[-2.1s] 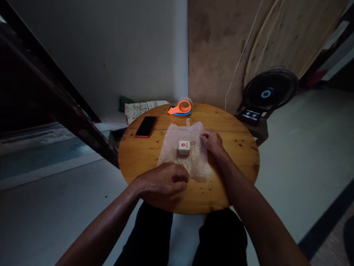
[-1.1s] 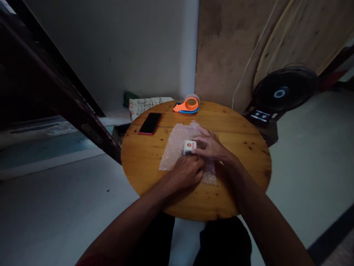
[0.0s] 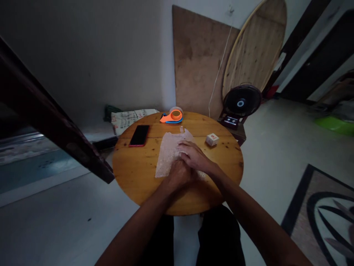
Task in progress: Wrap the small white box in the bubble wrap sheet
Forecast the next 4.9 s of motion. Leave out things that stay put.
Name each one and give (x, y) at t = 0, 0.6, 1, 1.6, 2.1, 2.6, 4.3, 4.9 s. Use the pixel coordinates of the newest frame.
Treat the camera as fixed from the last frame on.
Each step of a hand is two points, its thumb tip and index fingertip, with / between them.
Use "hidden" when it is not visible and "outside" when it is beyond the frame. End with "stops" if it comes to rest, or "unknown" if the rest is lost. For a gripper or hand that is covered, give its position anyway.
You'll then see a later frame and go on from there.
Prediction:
small white box with red logo: (212, 140) (212, 140) (212, 140) (212, 140) (212, 140) (212, 140) (167, 137) (176, 138)
left hand: (194, 170)/(193, 167) (183, 153)/(183, 146) (182, 153)/(177, 143) (180, 151)/(174, 142) (175, 148)/(172, 142) (172, 146)/(174, 142) unknown
right hand: (184, 151)/(178, 147) (185, 145)/(183, 143) (184, 145)/(184, 139) (185, 144)/(186, 138) (187, 142)/(188, 137) (190, 141)/(190, 136) (167, 137)/(170, 139) unknown

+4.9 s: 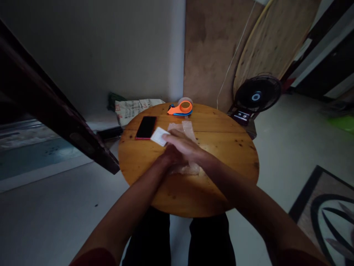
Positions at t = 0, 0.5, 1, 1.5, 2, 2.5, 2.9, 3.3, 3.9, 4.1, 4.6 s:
small white box with red logo: (187, 134) (194, 136) (189, 147) (189, 147) (189, 145) (190, 145) (191, 146) (191, 145) (191, 145) (192, 146) (193, 147)

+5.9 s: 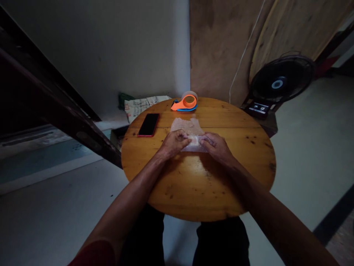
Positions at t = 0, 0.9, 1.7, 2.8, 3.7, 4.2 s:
left hand: (192, 141)/(186, 140) (189, 142)/(188, 137) (190, 142)/(192, 138) (172, 145)/(165, 138) (178, 143)/(175, 144) (185, 141)/(182, 143)
right hand: (202, 140)/(200, 142) (207, 141)/(205, 142) (197, 147)/(194, 139) (193, 149)/(193, 145) (194, 149)/(185, 144) (192, 149)/(186, 136)

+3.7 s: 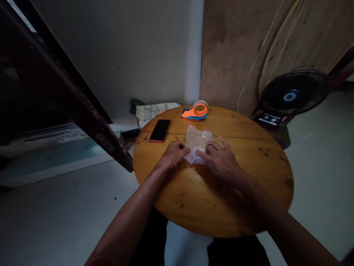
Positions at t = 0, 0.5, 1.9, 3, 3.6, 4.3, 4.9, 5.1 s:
bubble wrap sheet: (198, 146) (200, 146) (209, 148) (203, 149) stops
left hand: (190, 150)/(187, 151) (198, 149)/(194, 151) (200, 162)/(205, 160) (202, 164)/(206, 161) (202, 163)/(208, 159) (199, 156)/(198, 157) stops
right hand: (206, 158)/(196, 152) (203, 157)/(198, 144) (218, 152)/(219, 153) (215, 154)/(217, 142) (208, 150)/(206, 146) (206, 159)/(200, 145) (211, 156)/(202, 144) (211, 149)/(206, 147)

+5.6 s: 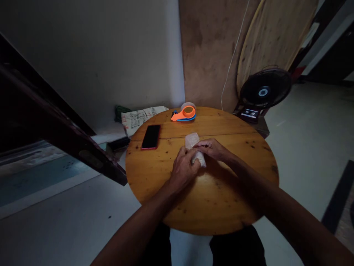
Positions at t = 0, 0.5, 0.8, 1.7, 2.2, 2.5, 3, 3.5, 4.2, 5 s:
bubble wrap sheet: (195, 149) (195, 149) (195, 147) (194, 147) (195, 146) (196, 148) (197, 160) stops
left hand: (196, 160)/(199, 150) (197, 161)/(199, 152) (197, 161)/(200, 153) (196, 162)/(200, 157) (196, 160)/(198, 152) (195, 159)/(185, 141) (192, 161)/(193, 155) (192, 168)/(195, 160) (200, 164)/(199, 157) (197, 159)/(196, 155)
right hand: (196, 149)/(193, 152) (201, 142)/(202, 143) (192, 141)/(200, 142) (192, 141)/(193, 141) (193, 142)/(195, 140) (196, 148)/(197, 145) (204, 162)/(197, 158) (202, 169)/(195, 163) (200, 158)/(197, 156) (198, 163)/(195, 155)

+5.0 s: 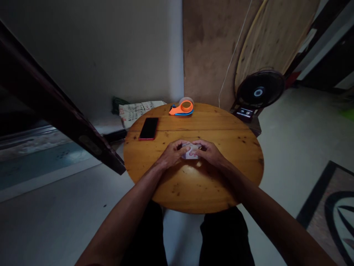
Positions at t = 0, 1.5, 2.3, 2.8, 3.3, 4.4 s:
left hand: (192, 148)/(191, 145) (189, 143)/(190, 144) (188, 144)/(190, 142) (187, 142)/(189, 141) (187, 144)/(188, 138) (178, 137)/(176, 131)
right hand: (192, 152)/(191, 145) (191, 147)/(188, 144) (188, 151)/(190, 138) (189, 150)/(187, 143) (189, 149)/(189, 146) (213, 133)/(210, 131)

